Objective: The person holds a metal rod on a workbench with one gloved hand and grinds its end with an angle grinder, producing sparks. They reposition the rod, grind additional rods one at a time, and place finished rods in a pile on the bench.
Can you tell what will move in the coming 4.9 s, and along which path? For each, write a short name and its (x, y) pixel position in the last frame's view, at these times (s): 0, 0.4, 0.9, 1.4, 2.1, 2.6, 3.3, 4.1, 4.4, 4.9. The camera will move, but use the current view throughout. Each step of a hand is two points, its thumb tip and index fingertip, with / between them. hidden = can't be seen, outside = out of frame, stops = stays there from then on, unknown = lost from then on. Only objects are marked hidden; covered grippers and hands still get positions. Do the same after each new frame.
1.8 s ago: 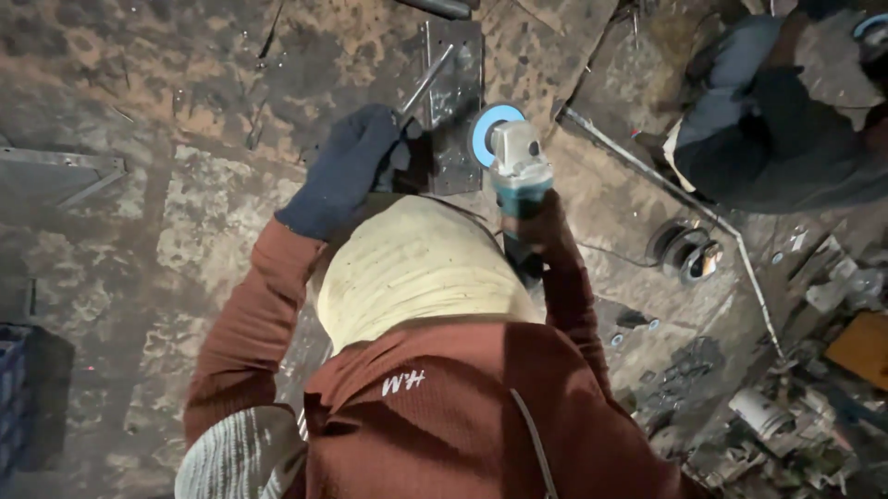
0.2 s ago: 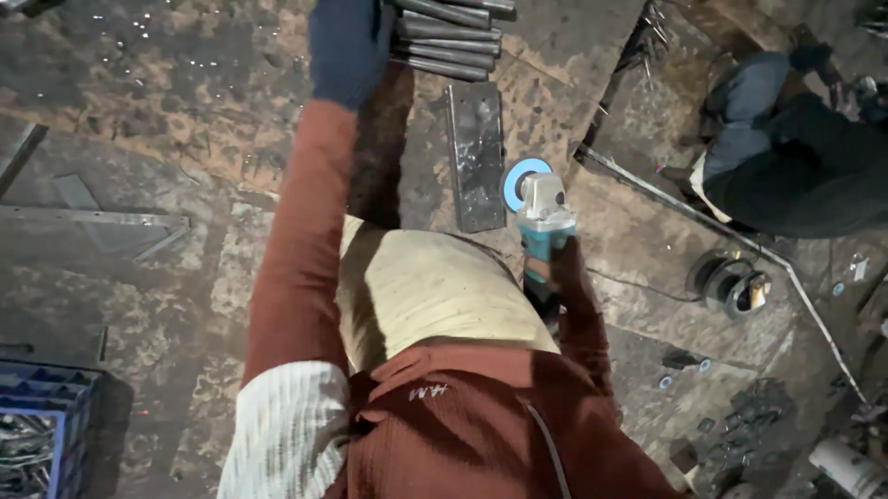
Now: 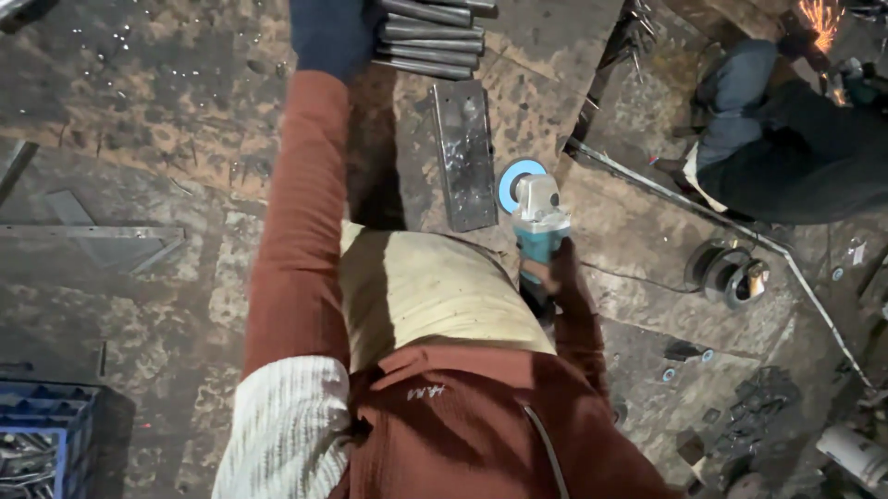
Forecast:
teal angle grinder with blue disc: (540, 225) (546, 229) (546, 225) (550, 216) (555, 162) (538, 157) (521, 174) (512, 191) (534, 163) (524, 168)
short steel rod: hidden (384, 111) (461, 162) (478, 168) (472, 170) (470, 171) (464, 178) (455, 180) (465, 171) (462, 171)
left hand: (373, 2)/outside (394, 89)/(385, 62) (442, 175)/(449, 169) (452, 188)/(454, 209) (453, 189)/(454, 211) (454, 189)/(458, 208) (455, 191)/(458, 195) (453, 189)/(455, 211) stops
right hand: (524, 263)/(529, 236) (528, 267)/(532, 240) (529, 265)/(550, 230) (535, 251)/(554, 220) (544, 209)/(549, 174) (528, 199)/(553, 155) (514, 216)/(526, 167) (508, 228)/(506, 178) (526, 210)/(536, 168) (518, 206)/(524, 179)

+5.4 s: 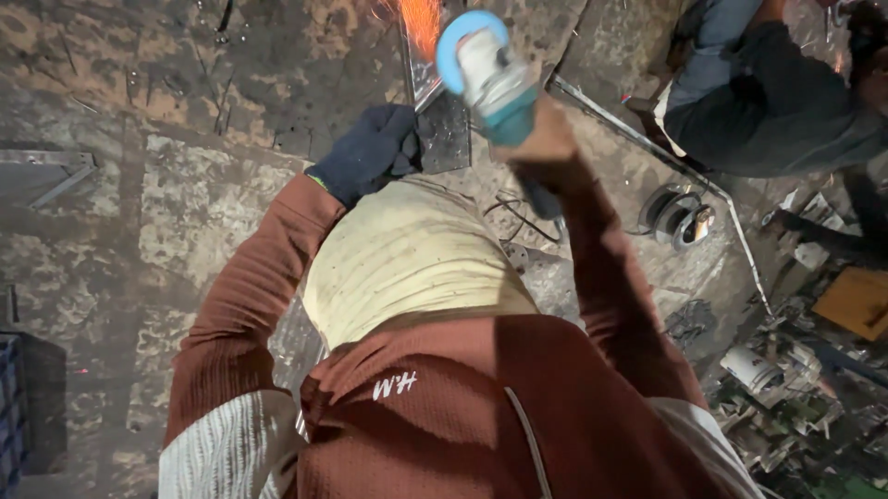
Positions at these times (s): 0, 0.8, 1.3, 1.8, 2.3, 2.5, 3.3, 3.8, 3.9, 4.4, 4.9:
teal angle grinder with blue disc: (502, 101) (522, 75) (519, 79) (518, 93) (523, 92) (481, 130) (499, 103) (556, 86) (562, 115) (511, 142) (499, 154)
short steel rod: (429, 97) (441, 99) (442, 101) (435, 101) (436, 102) (423, 121) (428, 103) (445, 89) (451, 90) (444, 88) (437, 99)
left hand: (413, 113)/(422, 136) (425, 123)/(420, 133) (428, 123)/(422, 135) (415, 121)/(422, 144) (413, 125)/(420, 150) (415, 125)/(418, 148) (410, 119)/(417, 146) (417, 116)/(420, 142) (418, 117)/(421, 142) (429, 114)/(427, 118) (429, 123)/(424, 123)
right hand: (495, 150)/(511, 98) (509, 131)/(523, 84) (507, 129)/(528, 82) (503, 142)/(510, 99) (508, 143)/(522, 96) (476, 176)/(486, 112) (488, 148)/(493, 92) (538, 129)/(560, 96) (531, 150)/(544, 117) (497, 191)/(523, 136) (491, 195)/(506, 146)

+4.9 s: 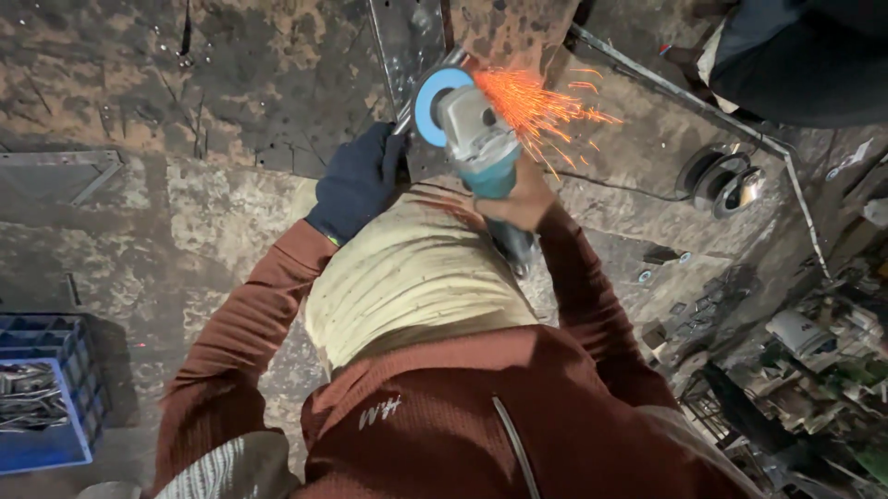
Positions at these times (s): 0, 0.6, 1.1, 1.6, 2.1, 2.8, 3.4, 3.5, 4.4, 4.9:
teal angle grinder with blue disc: (488, 157) (499, 148) (494, 149) (504, 129) (489, 148) (489, 140) (500, 147) (510, 143) (509, 58) (483, 50)
short steel rod: (408, 114) (416, 107) (416, 103) (414, 98) (411, 99) (405, 118) (413, 100) (410, 95) (396, 86) (392, 84)
left hand: (401, 141)/(398, 139) (399, 135)/(401, 137) (395, 136)/(402, 161) (393, 132)/(402, 154) (388, 127)/(402, 156) (396, 140)/(390, 146) (388, 137)/(401, 160) (383, 133)/(397, 159) (380, 115)/(379, 119) (381, 109)/(380, 98)
right hand: (481, 202)/(496, 146) (488, 189)/(507, 135) (487, 202)/(501, 147) (493, 173)/(512, 127) (483, 197)/(484, 147) (483, 191)/(478, 161) (493, 202)/(486, 170) (501, 196)/(499, 172) (500, 120)/(515, 82) (466, 115)/(507, 39)

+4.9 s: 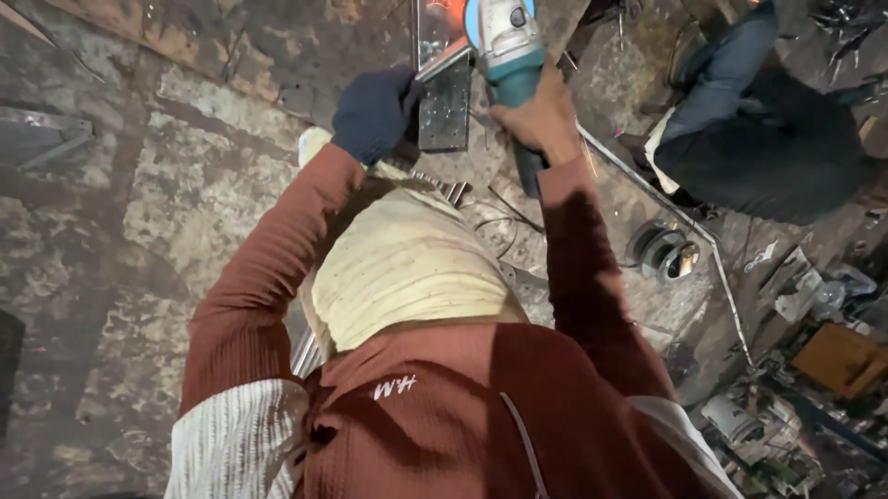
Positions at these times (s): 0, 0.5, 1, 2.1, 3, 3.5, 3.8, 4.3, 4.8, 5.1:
teal angle grinder with blue disc: (513, 60) (535, 91) (514, 96) (492, 125) (505, 113) (515, 115) (495, 125) (547, 132) (506, 141) (489, 154)
short steel rod: (436, 65) (457, 80) (452, 85) (448, 96) (455, 89) (460, 86) (453, 87) (471, 74) (456, 85) (446, 100)
left hand: (422, 83)/(420, 78) (441, 101)/(436, 98) (442, 100)/(441, 98) (448, 101)/(435, 112) (449, 98)/(433, 119) (448, 97)/(432, 124) (449, 96)/(435, 124) (448, 100)/(436, 102) (446, 112)/(436, 112) (448, 115)/(440, 115)
right hand: (489, 112)/(533, 57) (512, 138)/(549, 112) (505, 150)/(497, 136) (476, 168)/(507, 111) (481, 157)/(514, 97) (497, 157)/(533, 111) (485, 160)/(533, 98) (516, 166)/(543, 136) (480, 180)/(494, 138) (468, 190)/(480, 141)

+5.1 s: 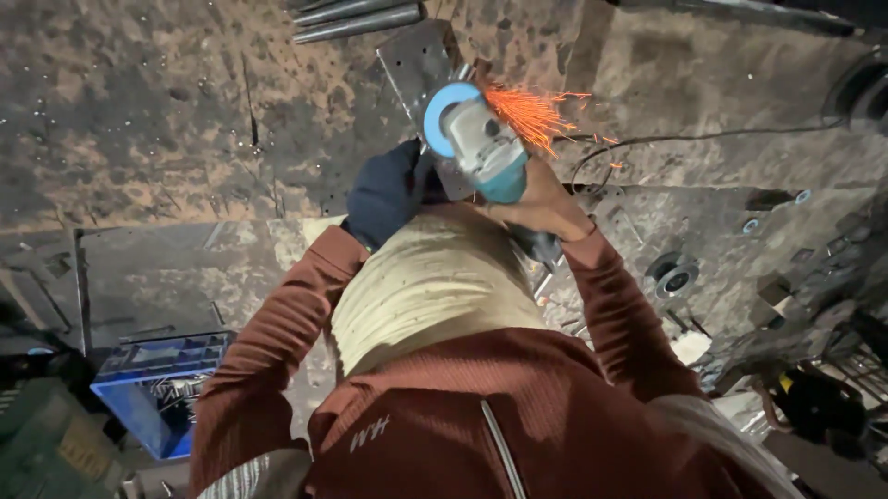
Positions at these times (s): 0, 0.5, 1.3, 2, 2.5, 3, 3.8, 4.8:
teal angle grinder with blue disc: (495, 165) (508, 145) (502, 148) (511, 141) (524, 129) (535, 115) (508, 96) (515, 149)
short steel rod: (423, 141) (429, 125) (428, 106) (430, 111) (431, 92) (420, 97) (421, 120) (415, 117)
left hand: (429, 158)/(427, 155) (425, 154)/(425, 147) (420, 147)/(424, 158) (420, 146)/(426, 169) (413, 140)/(427, 158) (396, 125)/(400, 128) (417, 137)/(410, 139) (411, 128)/(411, 115)
right hand: (485, 212)/(481, 155) (496, 195)/(504, 135) (495, 194)/(501, 132) (502, 191)/(504, 145) (520, 183)/(528, 130) (526, 174)/(521, 142) (498, 154)/(503, 89) (516, 195)/(524, 136)

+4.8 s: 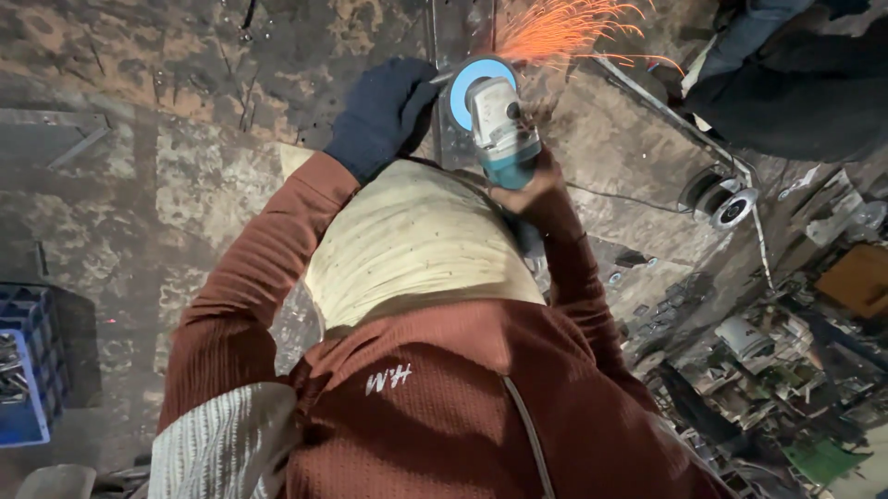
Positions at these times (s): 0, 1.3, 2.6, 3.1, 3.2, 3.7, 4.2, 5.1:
teal angle grinder with blue disc: (506, 148) (501, 133) (511, 134) (500, 130) (498, 133) (509, 140) (498, 133) (508, 137)
short steel rod: (438, 80) (429, 75) (435, 72) (439, 62) (435, 68) (453, 49) (431, 69) (440, 49)
left hand: (433, 89)/(433, 78) (427, 84)/(424, 69) (431, 82)/(427, 62) (424, 69)/(426, 68) (423, 78)/(426, 75) (418, 49)/(416, 54) (422, 82)/(418, 66) (417, 63)/(416, 49)
right hand: (493, 190)/(518, 139) (488, 180)/(513, 121) (498, 191)/(497, 173) (486, 174)/(513, 113) (486, 175)/(513, 112) (494, 187)/(514, 138) (484, 176)/(499, 126) (496, 184)/(497, 150)

